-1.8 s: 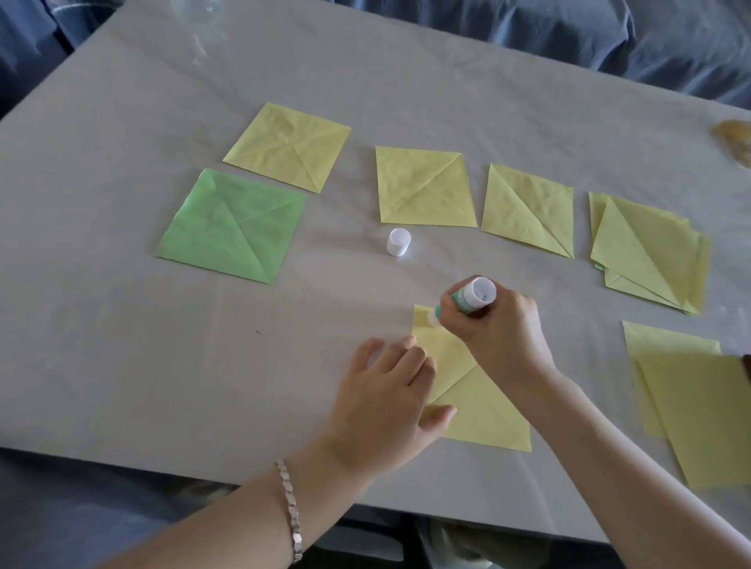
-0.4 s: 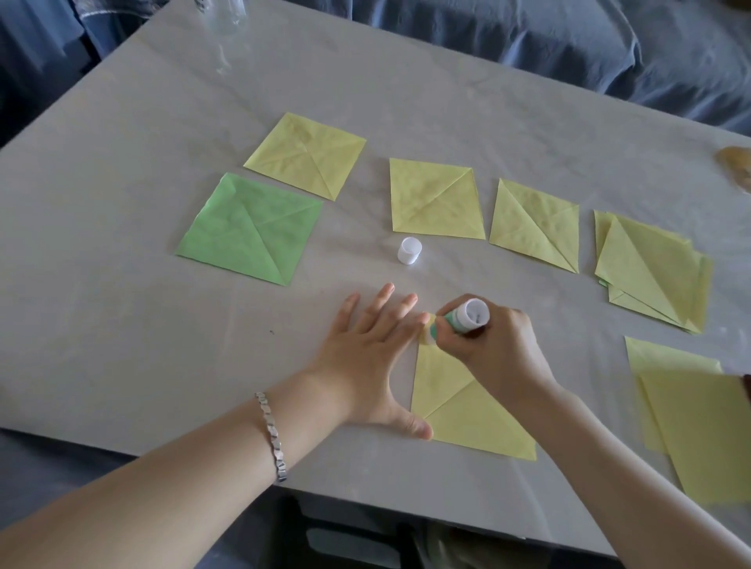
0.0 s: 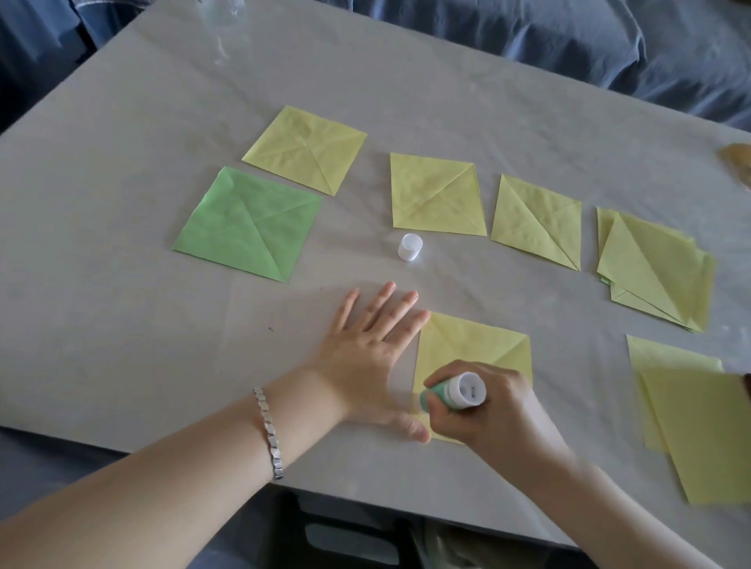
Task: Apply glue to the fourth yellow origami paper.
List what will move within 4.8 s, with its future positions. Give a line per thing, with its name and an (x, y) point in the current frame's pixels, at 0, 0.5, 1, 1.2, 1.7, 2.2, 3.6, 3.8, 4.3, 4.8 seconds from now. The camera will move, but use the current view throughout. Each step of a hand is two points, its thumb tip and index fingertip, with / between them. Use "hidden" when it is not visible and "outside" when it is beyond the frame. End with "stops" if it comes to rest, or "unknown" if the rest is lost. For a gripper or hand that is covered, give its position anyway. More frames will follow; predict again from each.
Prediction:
green and white glue stick: (453, 393) (455, 392) (472, 371) (473, 429) (495, 387) (493, 423) (506, 387) (504, 392) (570, 409) (495, 371)
left hand: (431, 424)/(429, 296) (429, 428)/(429, 296) (427, 429)/(430, 295) (430, 431)/(429, 295) (454, 435)/(437, 304) (472, 431)/(431, 306) (453, 420)/(441, 361) (445, 432)/(432, 371) (444, 431)/(426, 371) (446, 432)/(429, 346)
right hand: (422, 405)/(423, 383) (424, 406)/(427, 398) (440, 379)/(446, 371) (442, 442)/(437, 402) (465, 394)/(469, 384) (464, 432)/(460, 418) (478, 381)/(480, 389) (475, 388)/(480, 393) (537, 405)/(542, 414) (465, 369)/(471, 376)

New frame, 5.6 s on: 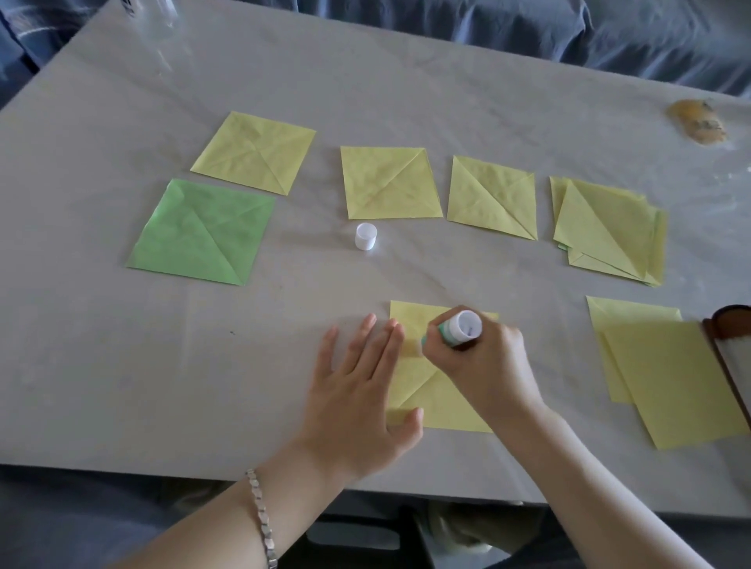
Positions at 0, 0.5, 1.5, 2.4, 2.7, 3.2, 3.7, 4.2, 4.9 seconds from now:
green and white glue stick: (453, 332) (534, 336) (480, 372) (524, 374) (564, 375) (486, 397) (554, 398) (480, 415) (568, 403)
left hand: (414, 412)/(391, 336) (416, 410)/(392, 337) (415, 411)/(392, 335) (416, 412)/(393, 333) (415, 409)/(392, 333) (414, 410)/(389, 340) (415, 408)/(392, 332) (415, 410)/(389, 338) (455, 410)/(430, 344)
right hand: (428, 331)/(440, 341) (503, 331)/(505, 340) (452, 370)/(453, 375) (498, 369)/(496, 373) (524, 375)/(533, 381) (457, 396)/(460, 390) (512, 392)/(519, 399) (451, 413)/(452, 401) (532, 404)/(530, 403)

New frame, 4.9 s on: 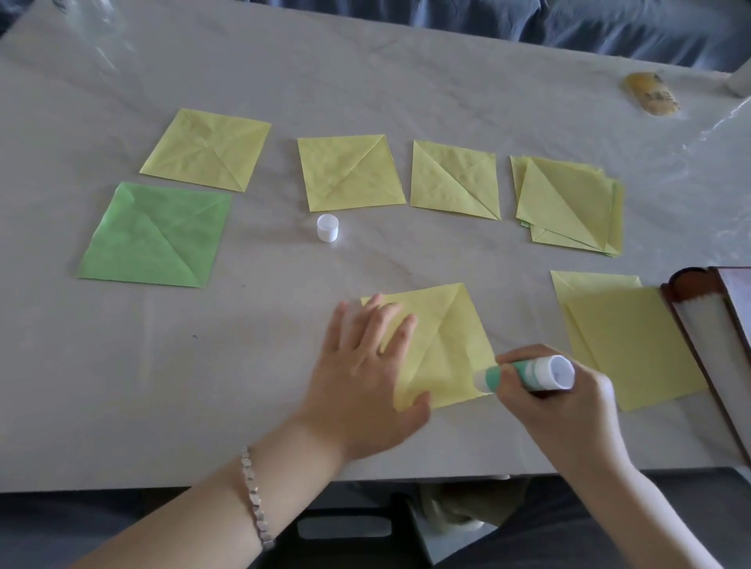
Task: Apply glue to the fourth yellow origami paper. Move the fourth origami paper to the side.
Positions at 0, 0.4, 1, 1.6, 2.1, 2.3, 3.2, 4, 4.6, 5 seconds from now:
green and white glue stick: (529, 375) (536, 356) (517, 314) (517, 315) (580, 300) (567, 294) (529, 305) (386, 229) (528, 259) (711, 296)
yellow origami paper: (428, 348) (440, 347) (446, 343) (446, 342) (448, 349) (444, 350) (442, 349) (227, 298) (239, 294) (241, 292)
left hand: (425, 393)/(400, 330) (489, 377)/(440, 279) (487, 367)/(446, 273) (488, 368)/(444, 272) (422, 282)/(421, 266) (394, 280)/(403, 265) (425, 299)/(422, 298) (153, 285)/(143, 262) (311, 263)/(296, 239) (576, 307)/(558, 277)
right hand: (497, 379)/(494, 379) (502, 354)/(505, 361) (487, 316)/(493, 322) (491, 316)/(496, 320) (557, 302)/(546, 306) (539, 289)/(536, 290) (499, 315)/(499, 288) (357, 246)/(353, 219) (489, 272)/(501, 245) (667, 292)/(680, 269)

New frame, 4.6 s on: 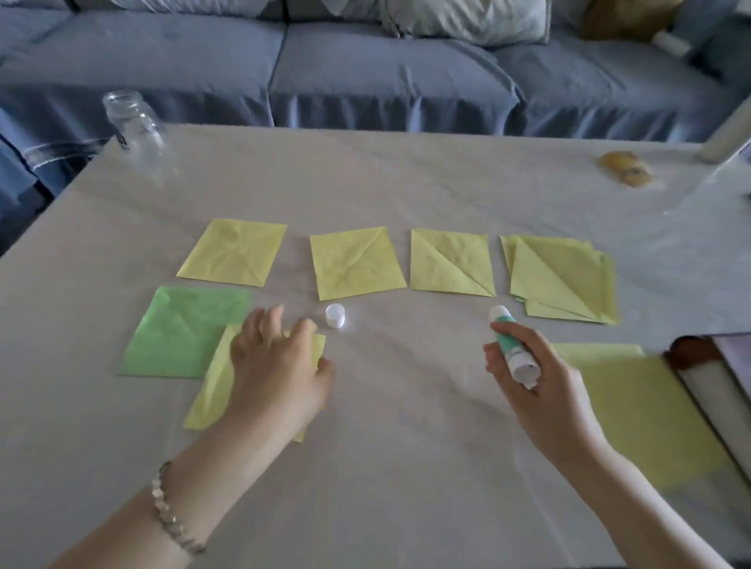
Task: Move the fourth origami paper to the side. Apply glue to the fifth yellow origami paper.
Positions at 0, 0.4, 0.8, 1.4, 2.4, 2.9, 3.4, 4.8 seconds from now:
green and white glue stick: (513, 346) (694, 375) (734, 395) (622, 376) (542, 354) (446, 334) (422, 328) (428, 336)
yellow origami paper: (640, 417) (640, 417) (663, 414) (484, 404) (456, 403) stops
left hand: (320, 353)/(307, 330) (575, 381)/(555, 351) (599, 395)/(586, 363) (429, 360)/(434, 369) (446, 451)/(444, 411) (448, 459)/(445, 412) (447, 455)/(445, 404) (439, 443)/(443, 409)
right hand: (480, 357)/(485, 336) (652, 371)/(659, 348) (686, 391)/(702, 366) (574, 381)/(585, 361) (516, 341)/(520, 332) (431, 329)/(430, 339) (407, 330)/(424, 341) (410, 336)/(414, 342)

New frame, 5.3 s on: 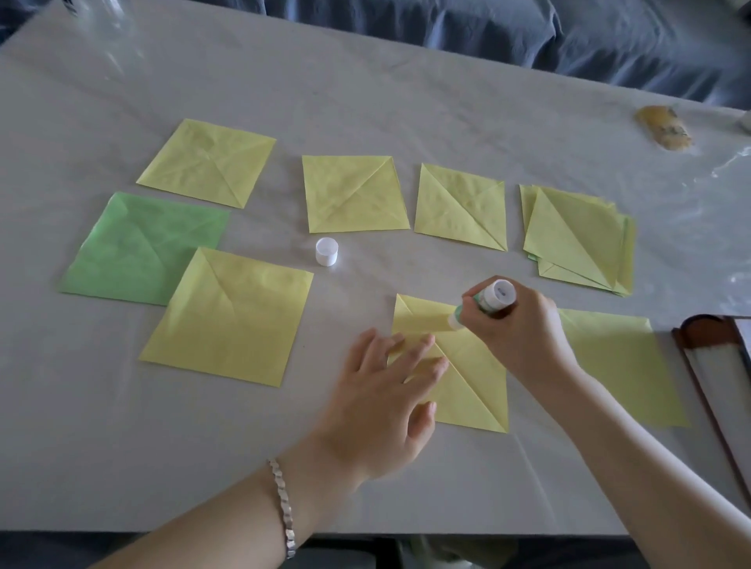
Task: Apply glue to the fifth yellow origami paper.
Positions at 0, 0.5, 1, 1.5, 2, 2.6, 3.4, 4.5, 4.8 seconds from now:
green and white glue stick: (483, 304) (533, 320) (532, 367) (521, 311) (506, 319) (500, 337) (479, 316) (463, 350) (452, 318)
left hand: (429, 402)/(436, 366) (427, 402)/(445, 364) (443, 409)/(451, 365) (442, 410)/(447, 364) (442, 411)/(448, 366) (437, 408)/(448, 388) (436, 407)/(453, 387) (427, 425)/(447, 394) (426, 426)/(445, 393)
right hand: (464, 302)/(469, 309) (516, 318)/(511, 320) (507, 368)/(507, 370) (500, 311)/(499, 314) (485, 321)/(485, 323) (475, 340)/(477, 341) (455, 323)/(460, 324) (435, 357)/(442, 358) (430, 322)/(434, 324)

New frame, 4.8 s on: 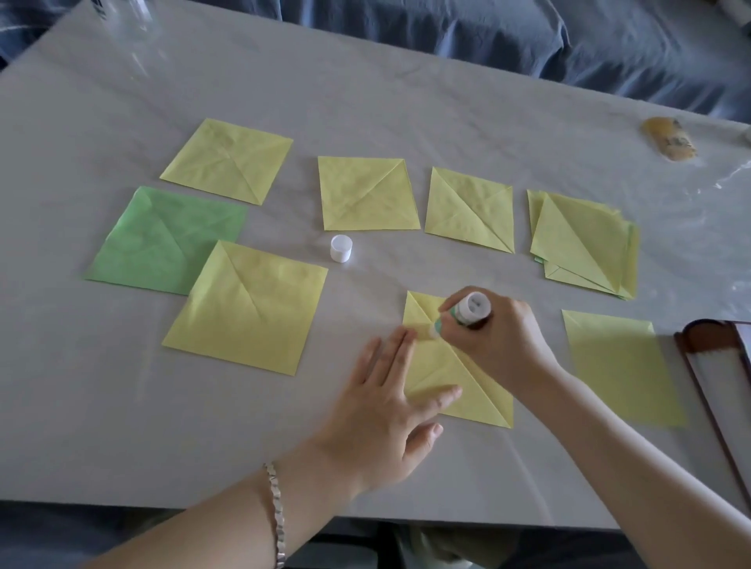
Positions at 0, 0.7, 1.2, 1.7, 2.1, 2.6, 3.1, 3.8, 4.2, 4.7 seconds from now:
green and white glue stick: (462, 314) (456, 319) (443, 338) (432, 298) (434, 349) (435, 386) (450, 392) (478, 372) (489, 405) (531, 390)
left hand: (435, 419)/(452, 388) (423, 424)/(440, 391) (424, 425)/(440, 390) (403, 426)/(414, 395) (389, 399)/(389, 384) (385, 388)/(399, 355) (387, 394)/(397, 355) (404, 395)/(397, 355) (405, 393)/(397, 354) (421, 405)/(424, 359)
right hand: (440, 318)/(444, 320) (434, 322)/(437, 325) (417, 344)/(422, 347) (410, 300)/(414, 303) (408, 353)/(414, 356) (407, 393)/(411, 392) (420, 398)/(423, 387) (455, 375)/(455, 376) (460, 411)/(463, 409) (504, 393)/(504, 393)

